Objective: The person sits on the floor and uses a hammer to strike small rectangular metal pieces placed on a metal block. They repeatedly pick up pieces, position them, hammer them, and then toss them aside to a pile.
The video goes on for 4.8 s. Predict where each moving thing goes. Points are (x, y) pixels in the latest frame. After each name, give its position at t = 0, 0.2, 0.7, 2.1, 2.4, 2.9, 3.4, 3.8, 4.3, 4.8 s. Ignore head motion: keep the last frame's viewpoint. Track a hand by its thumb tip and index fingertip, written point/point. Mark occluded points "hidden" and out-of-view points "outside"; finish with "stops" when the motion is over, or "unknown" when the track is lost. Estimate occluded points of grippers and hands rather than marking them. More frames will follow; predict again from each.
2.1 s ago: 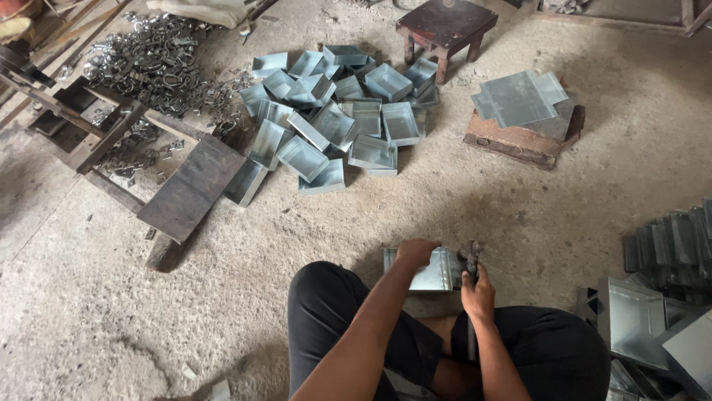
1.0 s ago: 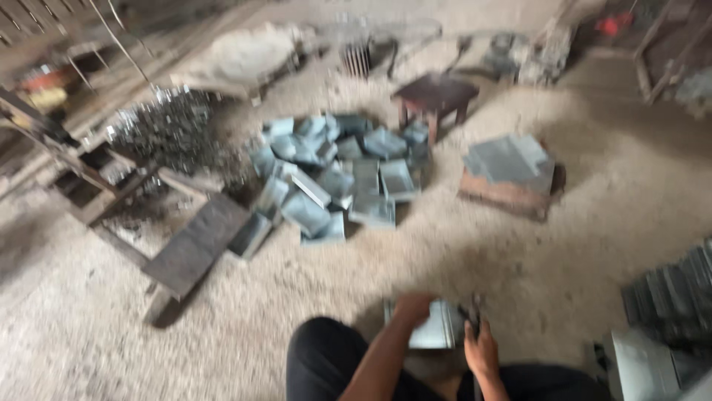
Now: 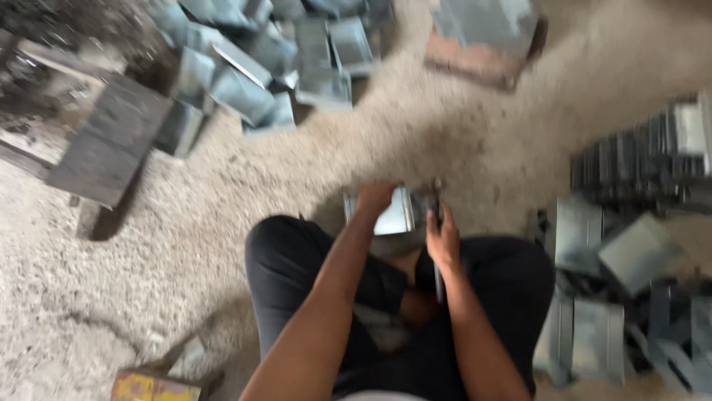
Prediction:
ball-peen hammer: (436, 217) (433, 210) (425, 197) (437, 215) (456, 188) (438, 191) (430, 201) (446, 211) stops
rectangular sheet-metal tray: (380, 212) (380, 205) (381, 203) (387, 201) (381, 198) (381, 194) (379, 194) (383, 202) (384, 193) (385, 193)
left hand: (388, 188)/(401, 181) (385, 189)/(401, 181) (388, 181)/(401, 174) (400, 201)/(402, 182) (395, 194)/(396, 184) (395, 191)/(396, 184) (394, 191)/(396, 183) (397, 198)/(396, 185) (393, 187)/(398, 167) (401, 213)/(394, 198)
right hand: (429, 214)/(438, 203) (427, 207)/(436, 192) (423, 193)/(427, 172) (431, 211)/(437, 200) (448, 199)/(461, 182) (434, 199)/(443, 182) (431, 206)/(440, 188) (438, 211)/(441, 204) (438, 209)/(442, 197) (430, 200)/(439, 188)

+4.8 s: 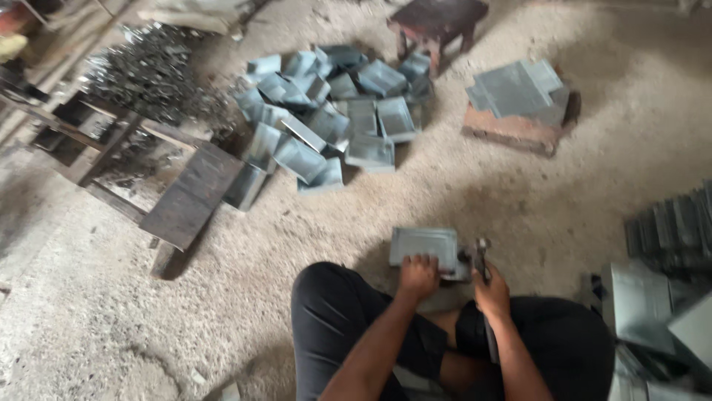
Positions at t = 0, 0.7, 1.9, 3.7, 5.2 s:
ball-peen hammer: (482, 271) (473, 281) (479, 290) (474, 271) (497, 301)
rectangular sheet-metal tray: (424, 248) (418, 249) (423, 259) (417, 261) (455, 238)
left hand: (439, 270)/(433, 254) (439, 233)/(426, 241) (458, 241)/(437, 241) (452, 243)/(435, 242) (426, 233)/(429, 246)
right hand: (469, 258)/(478, 247) (465, 272)/(476, 262) (469, 275)/(481, 273) (470, 270)/(485, 263) (478, 309)/(484, 290)

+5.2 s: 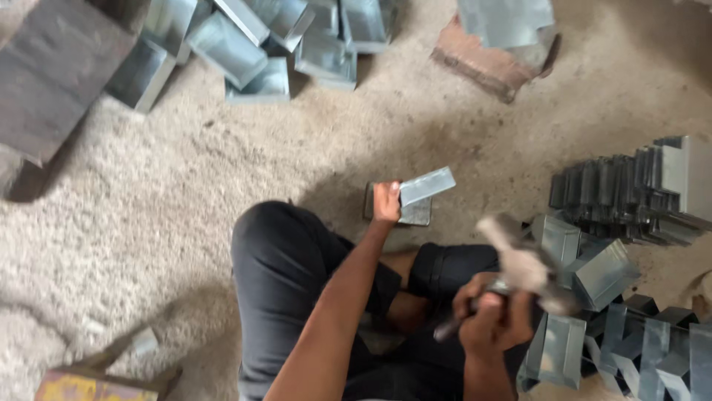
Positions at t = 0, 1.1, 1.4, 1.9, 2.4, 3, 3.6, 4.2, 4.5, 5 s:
ball-peen hammer: (506, 284) (453, 230) (464, 242) (445, 243) (433, 220) (447, 238) (446, 236) (446, 216) (436, 223) (521, 227)
rectangular sheet-metal tray: (424, 187) (426, 184) (375, 187) (386, 209) (385, 218) (381, 215) (386, 216) (373, 215) (377, 214) (391, 202)
left hand: (398, 181)/(395, 193) (404, 184)/(402, 191) (408, 199)/(402, 197) (408, 211)/(396, 168) (411, 230)/(392, 178) (359, 185)/(349, 176) (392, 242)/(411, 227) (389, 200)/(404, 188) (393, 202)/(405, 190) (406, 201)/(408, 191)
right hand: (487, 293)/(489, 269) (447, 237)/(458, 216) (458, 239)/(460, 223) (438, 241)/(442, 226) (435, 220)/(444, 201) (442, 233)/(445, 217) (440, 233)/(443, 220) (441, 228)/(450, 210) (433, 231)/(441, 215) (502, 238)/(517, 215)

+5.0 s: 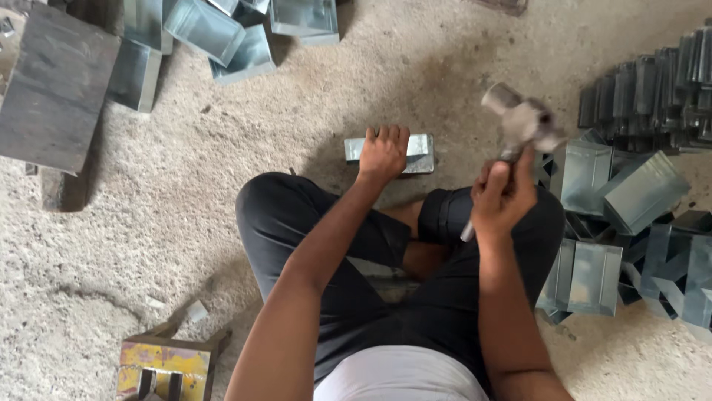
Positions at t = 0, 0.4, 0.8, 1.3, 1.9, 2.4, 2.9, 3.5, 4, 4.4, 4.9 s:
ball-peen hammer: (510, 150) (463, 144) (468, 169) (410, 150) (406, 154) (435, 179) (428, 160) (446, 176) (502, 159) (445, 172) (528, 197)
rectangular sheet-metal tray: (386, 148) (385, 148) (382, 149) (404, 139) (412, 138) (386, 155) (389, 166) (383, 164) (384, 147) (377, 148) (405, 131)
left hand: (400, 144)/(401, 133) (399, 143)/(398, 137) (388, 140)/(389, 122) (390, 153)/(380, 131) (396, 159)/(380, 133) (374, 155)/(367, 127) (375, 159)/(371, 126) (404, 164)/(392, 138) (399, 130)/(392, 133) (402, 131)/(395, 137) (385, 127)/(390, 146)
right hand: (489, 165)/(505, 137) (453, 153)/(463, 133) (450, 168)/(458, 148) (404, 168)/(415, 143) (396, 163)/(398, 141) (432, 180)/(437, 165) (423, 159)/(424, 144) (442, 171)/(447, 159) (486, 178)/(507, 159) (440, 183)/(452, 163) (469, 213)/(508, 200)

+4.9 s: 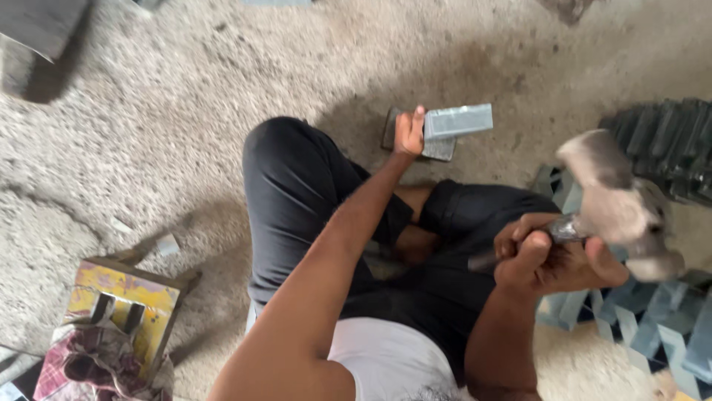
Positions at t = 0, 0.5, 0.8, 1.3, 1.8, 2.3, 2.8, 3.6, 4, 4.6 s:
ball-peen hammer: (584, 223) (488, 179) (474, 191) (458, 191) (456, 185) (443, 203) (452, 214) (452, 214) (468, 194) (482, 152)
rectangular sheet-metal tray: (456, 121) (452, 125) (431, 130) (446, 134) (426, 140) outside stops
rectangular sheet-metal tray: (633, 238) (633, 238) (633, 238) (633, 238) (633, 238) (633, 238) (647, 249) (419, 143) (410, 141) (409, 132)
left hand: (423, 109)/(418, 130) (422, 116)/(422, 132) (433, 130)/(425, 131) (401, 128)/(398, 115) (377, 146)/(358, 131) (368, 90)/(377, 80) (383, 132)/(388, 133) (426, 137)/(432, 109) (429, 141)/(432, 113) (418, 134)/(429, 111)
right hand: (528, 227)/(573, 223) (465, 194)/(486, 177) (466, 199)/(479, 184) (457, 185)/(467, 174) (449, 189)/(465, 172) (441, 215)/(454, 200) (609, 224)/(638, 234) (432, 179)/(431, 170) (457, 185)/(474, 165) (470, 178)/(486, 145)

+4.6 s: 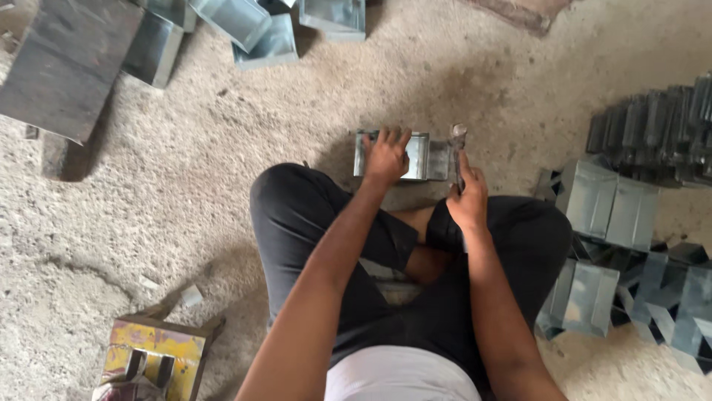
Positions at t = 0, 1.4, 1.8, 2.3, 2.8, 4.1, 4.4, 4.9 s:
ball-peen hammer: (458, 163) (479, 168) (461, 197) (454, 200) (479, 179) (427, 185) (427, 180) (474, 180)
rectangular sheet-metal tray: (392, 156) (394, 154) (391, 160) (395, 156) (409, 142) (439, 142) (442, 136) (402, 141)
left hand: (400, 156)/(407, 134) (409, 152)/(411, 143) (406, 147)/(412, 129) (421, 180)/(412, 162) (422, 174)/(414, 160) (405, 145)/(406, 140) (408, 141)/(410, 139) (413, 145)/(409, 149)
right hand: (454, 189)/(460, 156) (467, 191)/(485, 163) (453, 199)/(468, 174) (448, 194)/(460, 173) (459, 193)/(478, 170) (433, 210)/(438, 186) (432, 204)/(440, 179) (465, 195)/(478, 173)

